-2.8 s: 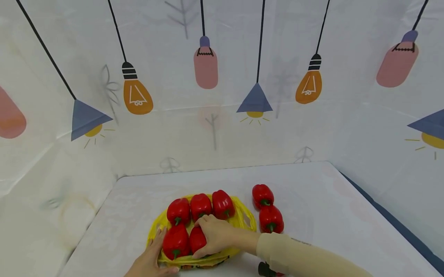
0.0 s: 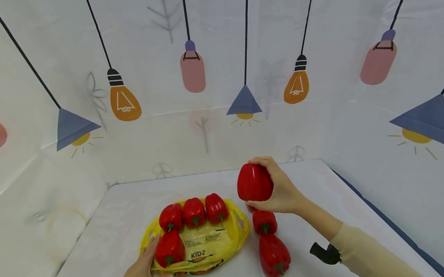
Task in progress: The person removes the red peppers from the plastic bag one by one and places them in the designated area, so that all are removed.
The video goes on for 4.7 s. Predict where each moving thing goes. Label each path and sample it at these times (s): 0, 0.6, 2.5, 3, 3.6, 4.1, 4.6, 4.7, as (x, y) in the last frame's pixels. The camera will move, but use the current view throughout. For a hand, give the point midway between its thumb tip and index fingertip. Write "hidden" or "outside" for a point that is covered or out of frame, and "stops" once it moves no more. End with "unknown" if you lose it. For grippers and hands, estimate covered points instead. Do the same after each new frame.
red bell pepper: (255, 183) (275, 181) (277, 194) stops
right hand: (251, 184) (272, 183) (275, 194) (275, 184) (256, 184) (233, 183) (206, 192) (201, 194)

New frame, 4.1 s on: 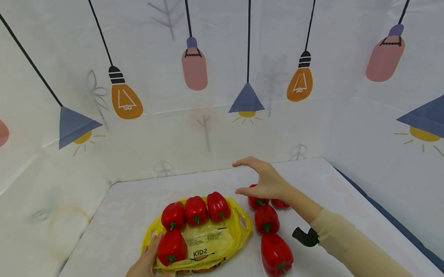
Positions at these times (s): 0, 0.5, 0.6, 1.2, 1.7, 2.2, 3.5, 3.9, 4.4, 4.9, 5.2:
red bell pepper: (172, 247) (172, 247) (172, 247) (172, 247) (172, 247) (172, 247) (170, 247) (171, 239) (185, 215) (197, 205) (202, 199)
right hand: (235, 181) (208, 191) (203, 193) (173, 210) (160, 222) (157, 239) (160, 250) (161, 241) (175, 217) (189, 205) (194, 200)

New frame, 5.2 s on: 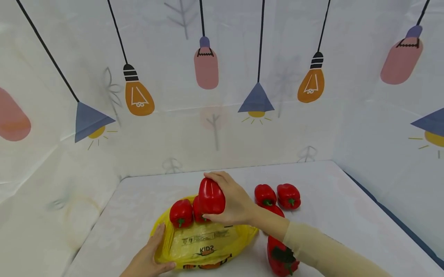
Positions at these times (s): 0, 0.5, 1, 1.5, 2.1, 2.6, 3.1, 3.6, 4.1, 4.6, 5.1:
red bell pepper: (212, 197) (230, 190) (256, 182) (277, 184) (301, 189) (304, 204) (303, 219) stops
right hand: (204, 197) (223, 190) (250, 184) (273, 187) (298, 192) (301, 205) (299, 224) (298, 223) (294, 201) (267, 190) (237, 188)

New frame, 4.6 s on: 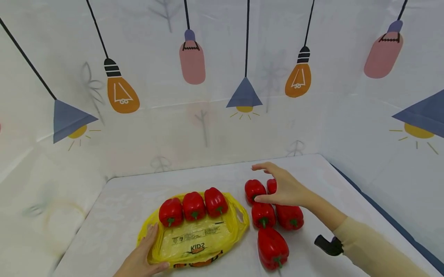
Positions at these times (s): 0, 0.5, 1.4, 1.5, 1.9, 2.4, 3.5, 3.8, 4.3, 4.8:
red bell pepper: (216, 202) (216, 202) (216, 202) (216, 202) (216, 202) (215, 202) (211, 187) (211, 184) (220, 180) (238, 178)
right hand: (256, 186) (226, 185) (195, 196) (197, 196) (203, 199) (205, 203) (204, 188) (205, 185) (214, 180) (231, 179)

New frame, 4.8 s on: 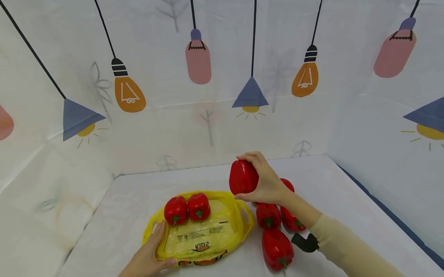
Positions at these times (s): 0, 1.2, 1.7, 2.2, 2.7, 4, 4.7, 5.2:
red bell pepper: (243, 178) (283, 181) (296, 187) (305, 216) (306, 242) (310, 251) (314, 253) (314, 253)
right hand: (237, 179) (277, 182) (291, 188) (299, 220) (300, 246) (297, 252) (279, 211) (254, 199)

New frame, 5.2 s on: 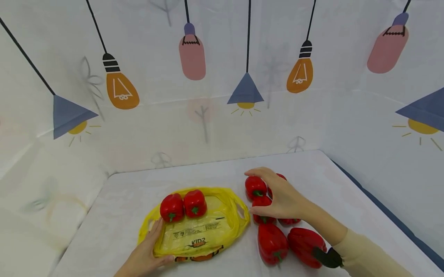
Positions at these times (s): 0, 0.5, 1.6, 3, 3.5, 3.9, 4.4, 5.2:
red bell pepper: (195, 204) (195, 204) (195, 204) (195, 204) (195, 204) (194, 205) (194, 205) (184, 185)
right hand: (249, 195) (224, 189) (189, 192) (180, 190) (181, 197) (183, 203) (184, 205) (176, 185)

